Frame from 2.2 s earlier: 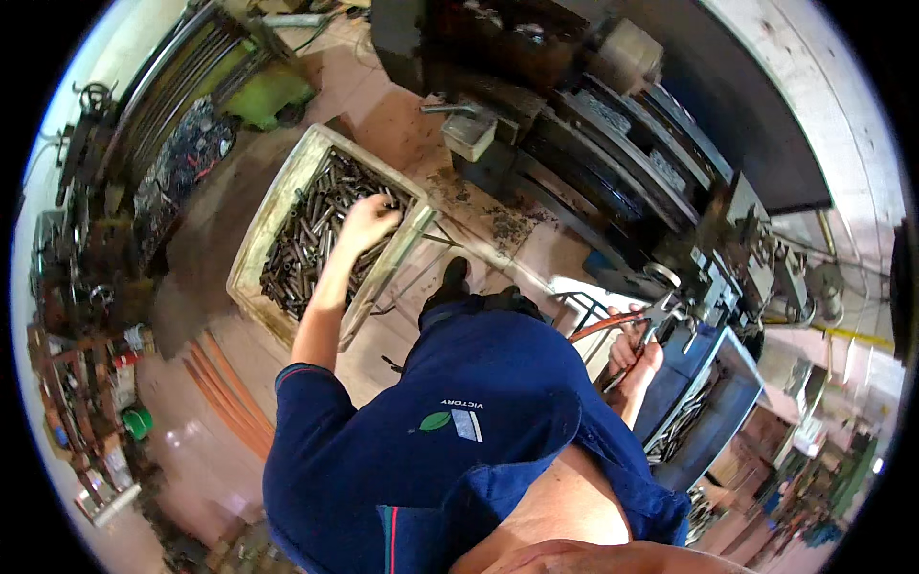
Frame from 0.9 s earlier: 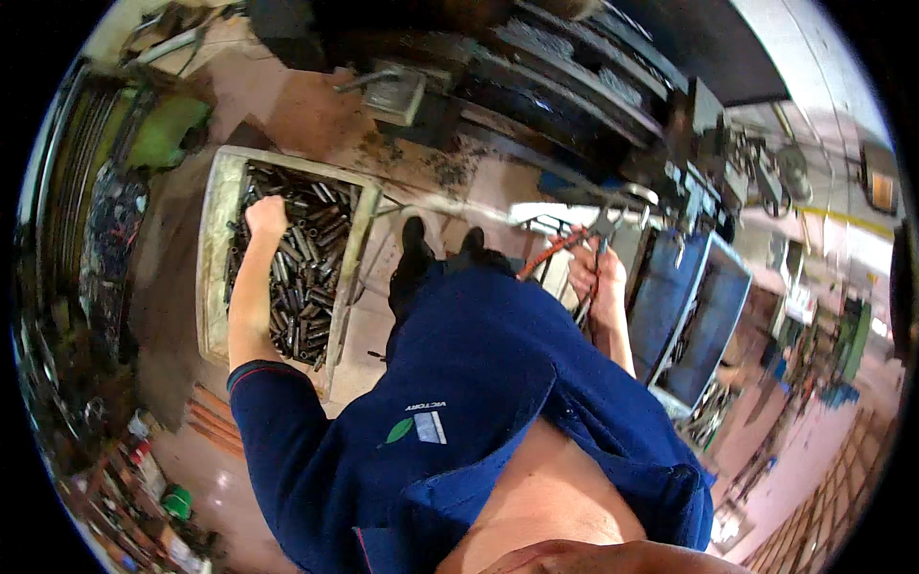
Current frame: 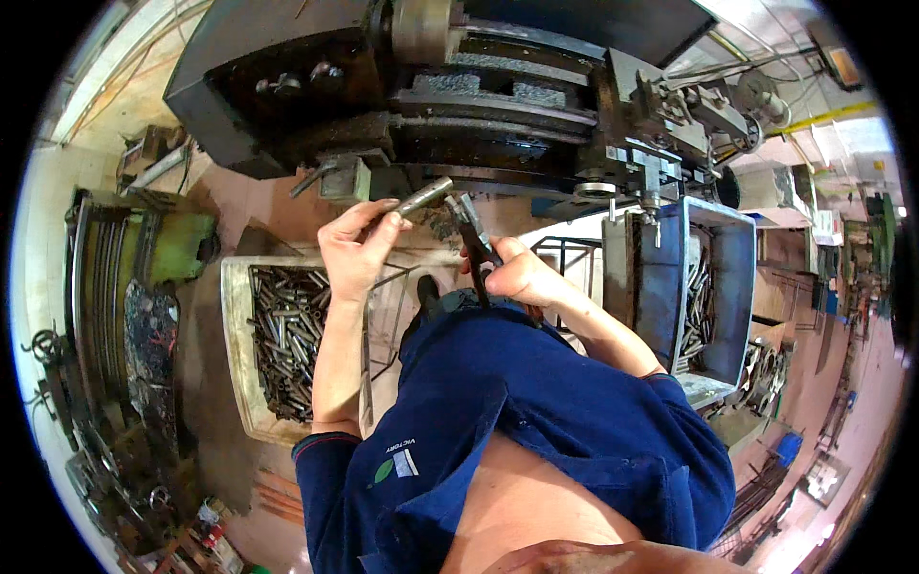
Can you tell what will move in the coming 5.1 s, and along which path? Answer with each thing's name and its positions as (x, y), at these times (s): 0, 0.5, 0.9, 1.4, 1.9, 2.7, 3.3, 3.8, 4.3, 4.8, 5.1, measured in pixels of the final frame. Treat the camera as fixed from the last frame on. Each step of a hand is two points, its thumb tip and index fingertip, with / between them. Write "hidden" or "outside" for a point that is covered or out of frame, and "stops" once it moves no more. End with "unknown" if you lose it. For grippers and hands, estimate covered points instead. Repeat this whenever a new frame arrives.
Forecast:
orange-handled pliers: (474, 241) (492, 234) (489, 226) (531, 181) (546, 112) (509, 75) (523, 80) (504, 74) (510, 80) (522, 74) (517, 71)
short perforated metal tube: (422, 198) (460, 209) (462, 198) (519, 146) (537, 75) (494, 42) (510, 48) (489, 44) (497, 48) (511, 41) (505, 41)
left hand: (397, 216)/(395, 203) (447, 216)/(448, 206) (445, 204)/(447, 193) (451, 209)/(456, 207) (544, 190)/(544, 157) (524, 144)/(523, 134) (534, 147)/(531, 131) (522, 143)/(520, 130) (527, 146)/(524, 135) (533, 137)/(531, 136) (533, 136)/(529, 141)
right hand: (491, 281)/(476, 269) (489, 271)/(489, 259) (483, 268)/(488, 256) (510, 207)/(511, 194) (532, 125)/(539, 121) (495, 88)/(503, 88) (503, 93)/(509, 91) (491, 90)/(500, 89) (499, 94)/(506, 94) (505, 82)/(510, 87) (501, 86)/(504, 91)

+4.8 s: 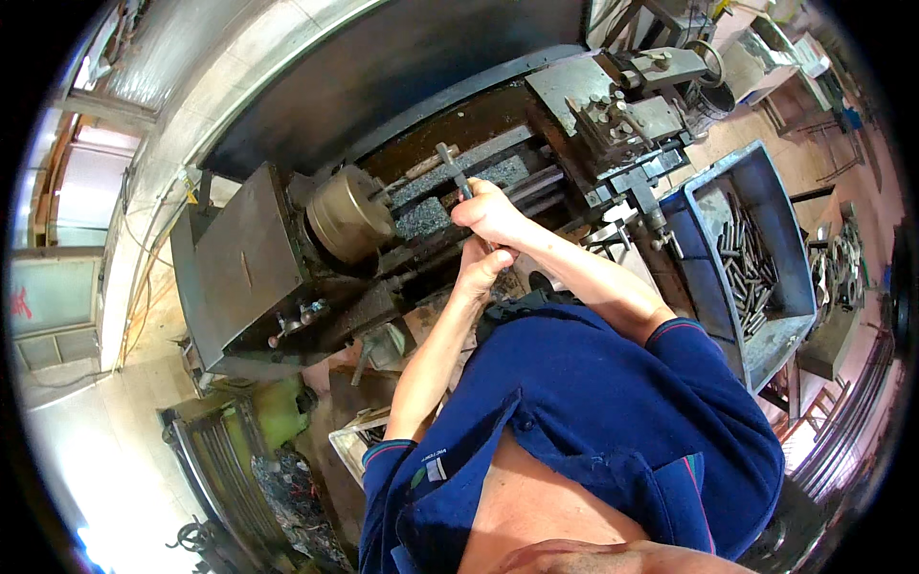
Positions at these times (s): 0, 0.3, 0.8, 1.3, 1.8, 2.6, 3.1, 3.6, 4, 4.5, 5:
orange-handled pliers: (464, 188) (457, 188) (474, 181) (594, 238) (710, 274) (588, 312) (565, 329) (486, 369) (511, 356) (516, 331) (527, 270)
short perforated metal tube: (432, 162) (427, 167) (446, 155) (608, 201) hidden hidden hidden hidden hidden hidden hidden
short perforated metal tube: hidden hidden hidden hidden hidden hidden hidden (420, 387) (472, 356) (479, 323) (501, 233)
left hand: (509, 252)/(510, 237) (508, 254)/(512, 243) (518, 250)/(519, 237) (572, 307)/(560, 250) (471, 324)/(474, 335) (401, 438)/(403, 439) (401, 435)/(398, 438) (416, 410)/(415, 395) (460, 378)/(461, 362) (450, 349)/(453, 334) (551, 358)/(541, 316)
right hand: (454, 211)/(462, 205) (453, 216)/(460, 213) (468, 205)/(473, 201) (572, 264)/(570, 228) (722, 267)/(706, 248) (602, 296)/(562, 286) (568, 323)/(541, 308) (511, 396)/(495, 384) (527, 387)/(525, 366) (521, 363)/(511, 351) (516, 294)/(518, 282)

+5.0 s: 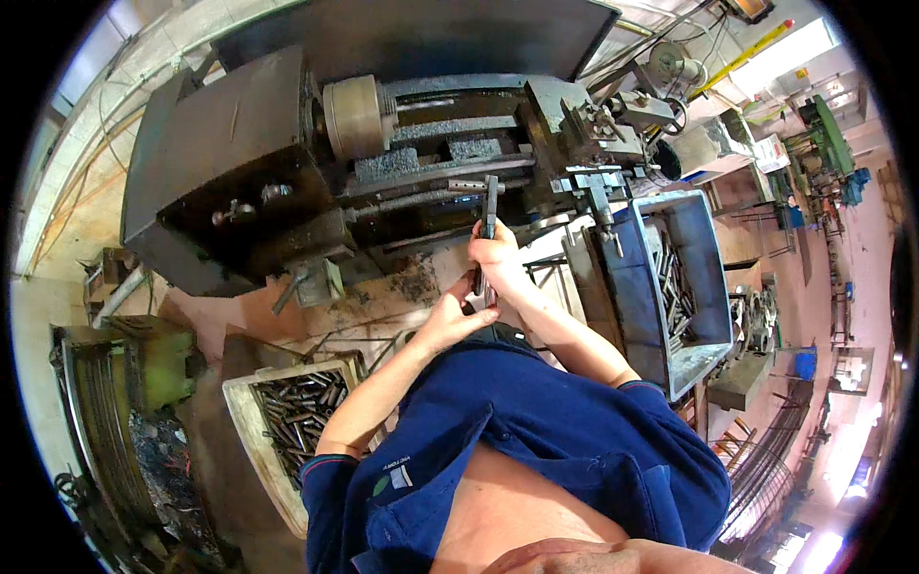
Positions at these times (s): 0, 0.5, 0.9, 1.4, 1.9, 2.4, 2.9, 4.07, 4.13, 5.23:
orange-handled pliers: (488, 225) (485, 164) (486, 135) (434, 142) (454, 143) (436, 143) (451, 142) (433, 140) (433, 139) (529, 177)
short perforated metal tube: (475, 185) (467, 135) (466, 106) (417, 114) (437, 114) (417, 117) (429, 115) (418, 111) (418, 111) (534, 136)
left hand: (494, 316)/(489, 276) (511, 241)/(499, 207) (520, 204)/(507, 181) (474, 212)/(466, 192) (482, 219)/(477, 200) (470, 219)/(467, 196) (483, 212)/(479, 197) (471, 209)/(464, 203) (472, 209)/(464, 203) (516, 250)/(501, 205)
right hand: (473, 246)/(477, 236) (475, 189)/(475, 172) (481, 156)/(482, 149) (430, 164)/(433, 160) (444, 163)/(448, 158) (427, 166)/(433, 159) (440, 163)/(445, 162) (428, 161)/(429, 159) (428, 161)/(430, 158) (513, 195)/(512, 170)

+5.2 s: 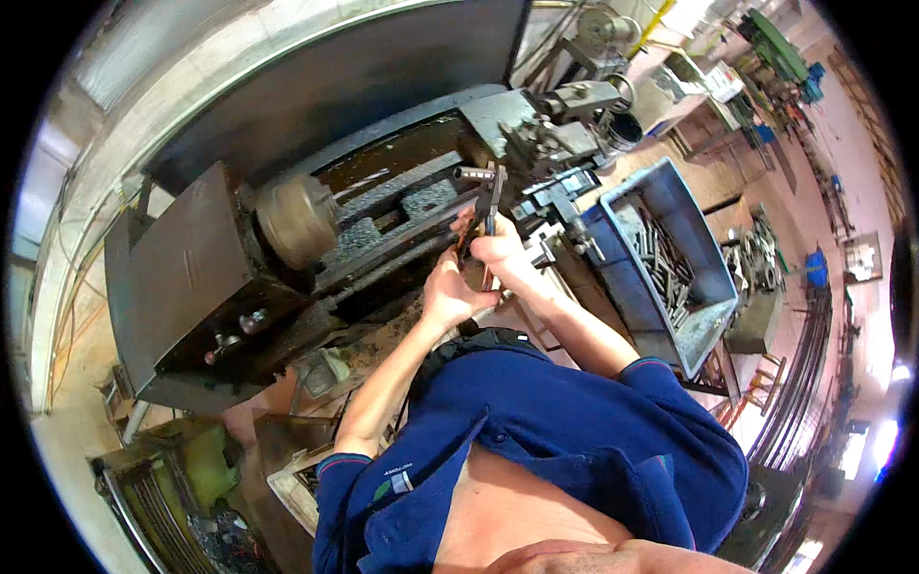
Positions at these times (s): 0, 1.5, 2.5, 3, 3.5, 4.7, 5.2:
orange-handled pliers: (485, 218) (518, 322) (509, 328) (435, 392) (465, 363) (475, 248) (446, 197)
short perforated metal tube: hidden hidden (340, 496) (383, 398) (428, 364) (442, 213) (413, 167)
left hand: (494, 294)/(467, 252) (354, 469)/(354, 474) (338, 502)/(341, 501) (372, 430)/(373, 421) (409, 384)/(412, 381) (493, 331)/(477, 298) (491, 265)/(474, 234)
right hand: (474, 245)/(465, 219) (525, 309)/(492, 315) (511, 321)/(486, 328) (460, 414)/(449, 402) (479, 394)/(476, 374) (465, 267)/(468, 261) (442, 217)/(436, 204)

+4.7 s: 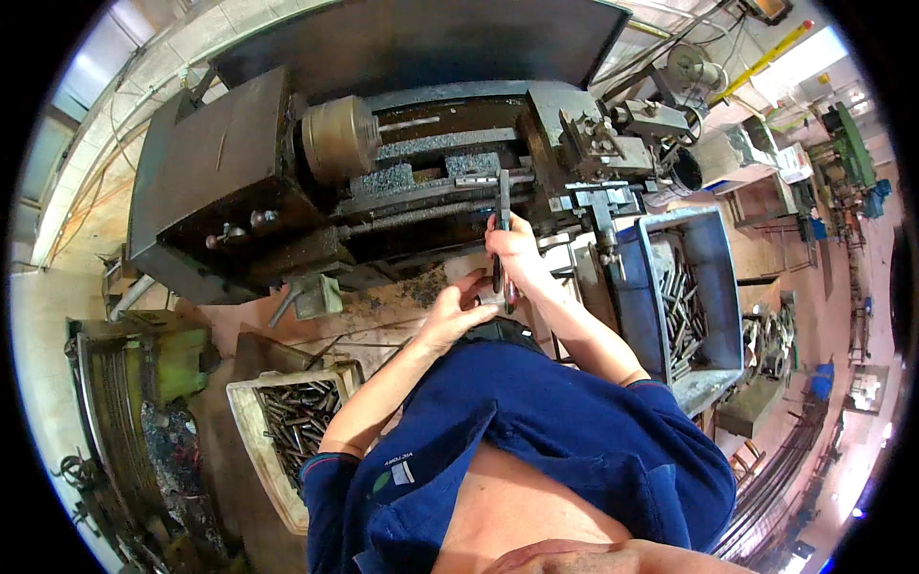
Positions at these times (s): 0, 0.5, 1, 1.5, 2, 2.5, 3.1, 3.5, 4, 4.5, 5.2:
orange-handled pliers: (503, 222) (490, 166) (465, 155) (451, 160) (430, 163) (439, 162) (430, 166) (428, 160) (437, 158) (447, 159) (553, 257)
short perforated metal tube: (481, 179) (468, 129) (444, 125) (431, 130) (409, 136) (416, 134) (406, 138) (405, 132) (409, 130) (421, 128) (530, 217)
left hand: (494, 310)/(489, 274) (513, 244)/(507, 212) (498, 230)/(493, 207) (478, 241)/(474, 221) (466, 243)/(465, 222) (470, 243)/(467, 224) (467, 243)/(465, 221) (467, 238)/(462, 217) (477, 233)/(470, 219) (479, 235)/(475, 219) (479, 225)/(485, 191)
right hand: (487, 238)/(492, 234) (480, 184)/(479, 170) (455, 179)/(460, 171) (439, 185)/(444, 175) (428, 187)/(433, 177) (430, 188)/(436, 181) (424, 189)/(430, 180) (422, 184)/(429, 179) (430, 179)/(435, 177) (439, 177)/(442, 175) (540, 287)/(544, 269)

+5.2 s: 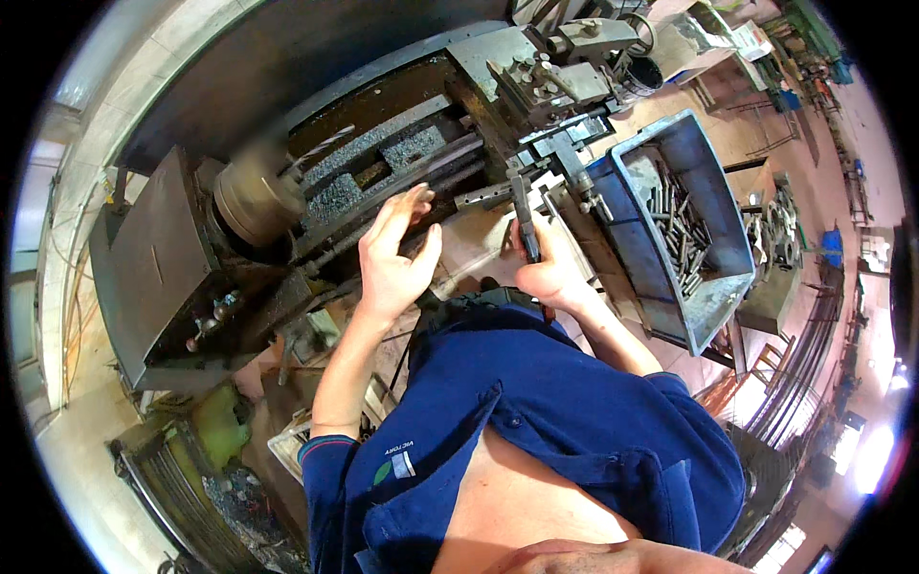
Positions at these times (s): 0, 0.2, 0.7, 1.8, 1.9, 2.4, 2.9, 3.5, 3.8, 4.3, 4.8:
orange-handled pliers: (527, 230) (540, 236) (586, 251) (617, 283) (640, 274) (608, 264) (525, 280) (524, 289) (507, 292) (434, 342) (468, 309)
short perforated metal tube: (488, 194) (501, 207) (559, 227) hidden hidden hidden hidden hidden hidden hidden hidden
short perforated metal tube: hidden hidden hidden hidden hidden hidden hidden hidden (323, 435) (369, 347) (426, 311)
left hand: (434, 227)/(428, 190) (483, 234)/(483, 200) (545, 251)/(545, 233) (438, 297)/(439, 283) (436, 298)/(436, 284) (401, 331)/(409, 336) (345, 436)/(341, 433) (331, 407)/(332, 409) (317, 444)/(321, 443) (349, 377)/(359, 364) (400, 326)/(415, 325)
right hand: (522, 266)/(521, 246) (534, 276)/(528, 244) (594, 296)/(581, 268) (622, 296)/(607, 278) (649, 280)/(634, 265) (637, 253)/(589, 239) (529, 267)/(502, 274) (529, 271)/(505, 280) (516, 283)/(491, 285) (469, 368)/(442, 351) (482, 345)/(479, 318)

